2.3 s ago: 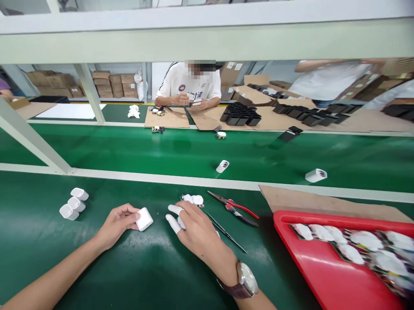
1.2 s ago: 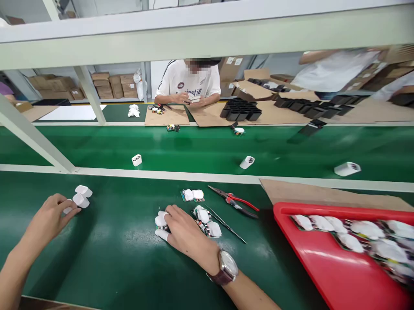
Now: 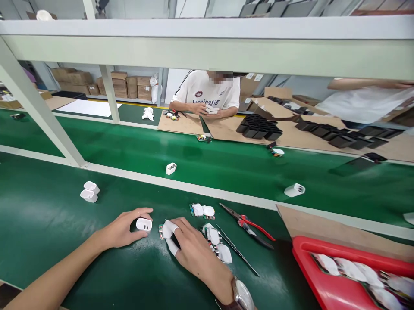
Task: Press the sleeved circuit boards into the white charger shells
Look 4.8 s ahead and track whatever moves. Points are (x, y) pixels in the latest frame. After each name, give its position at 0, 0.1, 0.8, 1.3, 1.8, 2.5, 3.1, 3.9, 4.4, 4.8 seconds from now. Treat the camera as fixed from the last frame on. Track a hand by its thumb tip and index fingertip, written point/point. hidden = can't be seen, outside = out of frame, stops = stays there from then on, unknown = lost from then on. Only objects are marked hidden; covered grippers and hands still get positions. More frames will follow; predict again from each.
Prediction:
white charger shell: (144, 225) (143, 226) (141, 229) (145, 234) (145, 226) (178, 203) (188, 172) stops
white charger shell: (89, 196) (89, 196) (89, 196) (89, 196) (89, 196) (89, 196) (102, 206) (122, 219) (145, 222) (145, 225)
white-sleeved circuit board: (166, 230) (165, 229) (153, 234) (152, 239) hidden hidden hidden hidden hidden hidden
white-sleeved circuit board: (197, 209) (197, 209) (197, 209) (197, 209) (197, 209) (195, 205) (194, 201) (164, 230) (164, 232) (164, 235)
left hand: (145, 233)/(153, 210) (148, 239)/(154, 212) (156, 234)/(151, 225) (158, 240)/(155, 228) (146, 237)/(149, 238) (156, 191)/(151, 191) unknown
right hand: (178, 237)/(166, 231) (175, 235)/(165, 225) (162, 244)/(155, 229) (156, 247)/(151, 234) (155, 242)/(146, 232) (198, 214)/(192, 206) (197, 214)/(196, 198) (168, 243)/(163, 226) (170, 241)/(164, 230) (173, 245)/(164, 227)

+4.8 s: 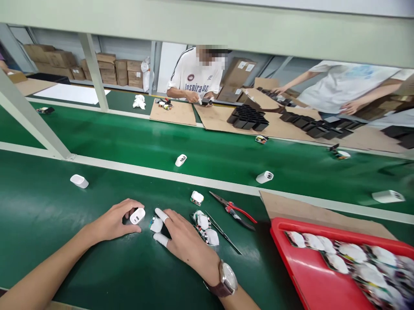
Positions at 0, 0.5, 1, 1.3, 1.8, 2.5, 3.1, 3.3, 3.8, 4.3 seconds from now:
white-sleeved circuit board: (157, 225) (154, 230) (153, 231) (153, 231) (154, 233) (154, 228) (150, 222) stops
left hand: (139, 228)/(144, 210) (139, 230)/(144, 212) (140, 231)/(144, 213) (139, 230)/(145, 212) (140, 230)/(144, 211) (138, 232)/(144, 209) (137, 225)/(145, 201) (141, 222)/(143, 205) (139, 224)/(143, 198) (141, 224)/(145, 199)
right hand: (165, 233)/(156, 217) (161, 234)/(154, 230) (156, 240)/(157, 227) (166, 235)/(154, 218) (160, 243)/(152, 226) (160, 232)/(154, 226) (161, 230)/(153, 215) (161, 228)/(153, 215) (159, 232)/(151, 217) (160, 231)/(149, 212)

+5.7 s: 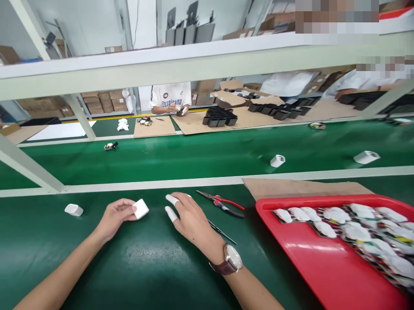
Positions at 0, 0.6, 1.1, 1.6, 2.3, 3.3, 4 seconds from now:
white charger shell: (140, 208) (131, 172) stops
white charger shell: (74, 210) (99, 220) (125, 230) (129, 231) (129, 237) (131, 239) (137, 231)
white-sleeved circuit board: hidden (185, 191) (148, 233) (140, 230) (135, 235) hidden hidden
left hand: (136, 204)/(136, 204) (105, 193)/(100, 180) (128, 237)/(136, 213) (136, 239)/(135, 214) (144, 243)/(138, 227) (137, 246)/(140, 235) (133, 229)/(135, 233)
right hand: (172, 206)/(167, 197) (186, 199)/(181, 196) (154, 242)/(149, 235) (151, 234)/(140, 224) (146, 241)/(134, 228) (143, 243)/(134, 237) (154, 226)/(145, 218)

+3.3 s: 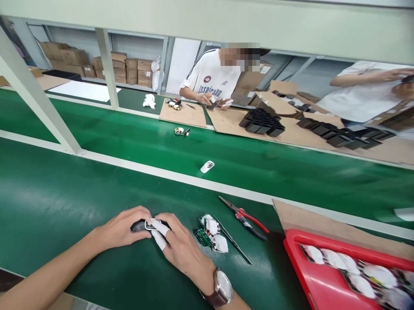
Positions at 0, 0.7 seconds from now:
white charger shell: (149, 226) (159, 221)
left hand: (150, 232)/(154, 222) (150, 214)/(150, 218)
right hand: (158, 231)/(151, 223) (175, 219)/(168, 209)

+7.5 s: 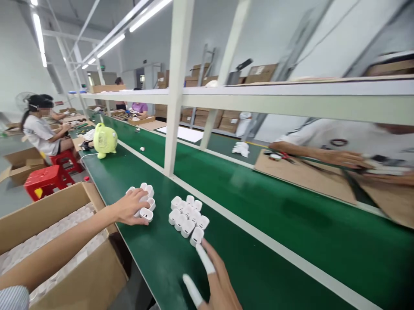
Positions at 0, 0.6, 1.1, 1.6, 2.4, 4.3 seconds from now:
white charger shell: hidden hidden (244, 265) (277, 289) (270, 282) (284, 294)
bunch of white charger shells: (144, 202) (163, 201) stops
white-sleeved circuit board: hidden outside outside outside (291, 300) hidden
left hand: (146, 223)/(149, 209) (170, 223)/(181, 210) (224, 263)/(223, 265) (250, 299)/(267, 265) (256, 304)/(259, 278) (264, 308)/(263, 309)
right hand: (197, 273)/(197, 244) (273, 271)/(277, 243) outside outside outside/(287, 297) outside/(300, 301)

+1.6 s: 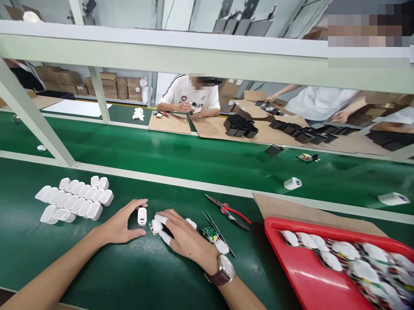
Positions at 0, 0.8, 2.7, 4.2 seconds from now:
white charger shell: (142, 216) (136, 216) (136, 222) (162, 161)
white-sleeved circuit board: (156, 226) (146, 218) hidden hidden
small white sleeved part: (41, 147) (41, 147) (41, 147) (110, 158)
left hand: (143, 229)/(147, 200) (146, 229)/(145, 212) (145, 230)/(147, 231) (115, 159)/(113, 157)
right hand: (163, 230)/(154, 223) (156, 226)/(149, 216) (162, 229)/(155, 212) (181, 231)/(178, 208)

